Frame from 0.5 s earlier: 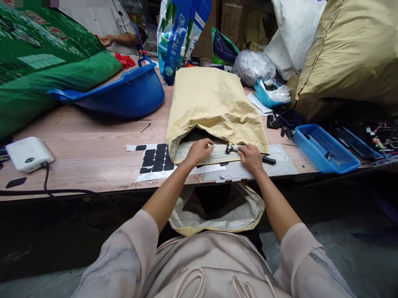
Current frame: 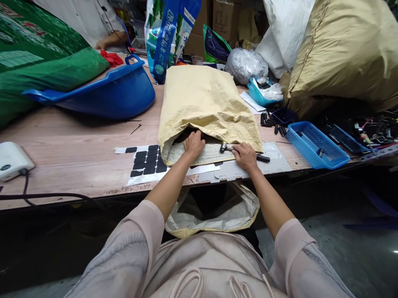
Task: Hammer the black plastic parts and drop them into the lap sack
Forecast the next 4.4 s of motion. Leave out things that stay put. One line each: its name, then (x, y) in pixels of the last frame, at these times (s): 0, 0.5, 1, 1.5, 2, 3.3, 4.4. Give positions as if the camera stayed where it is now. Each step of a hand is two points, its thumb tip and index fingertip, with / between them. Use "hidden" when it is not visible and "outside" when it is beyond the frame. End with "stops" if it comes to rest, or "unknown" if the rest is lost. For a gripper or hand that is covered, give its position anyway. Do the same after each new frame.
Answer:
small hammer with black grip: (244, 153) (247, 154) (236, 156) (237, 156) (244, 152) stops
black plastic part: hidden (209, 154) (209, 153) (211, 153) (210, 153) (211, 198) hidden
left hand: (203, 141)/(202, 137) (208, 157)/(209, 153) (209, 156)/(210, 153) (210, 156)/(210, 153) (209, 157)/(209, 154) (213, 202)/(216, 197) (211, 142)/(211, 139)
right hand: (234, 150)/(231, 148) (235, 149)/(232, 147) (225, 151)/(221, 146) (223, 151)/(218, 147) (232, 147)/(229, 145) stops

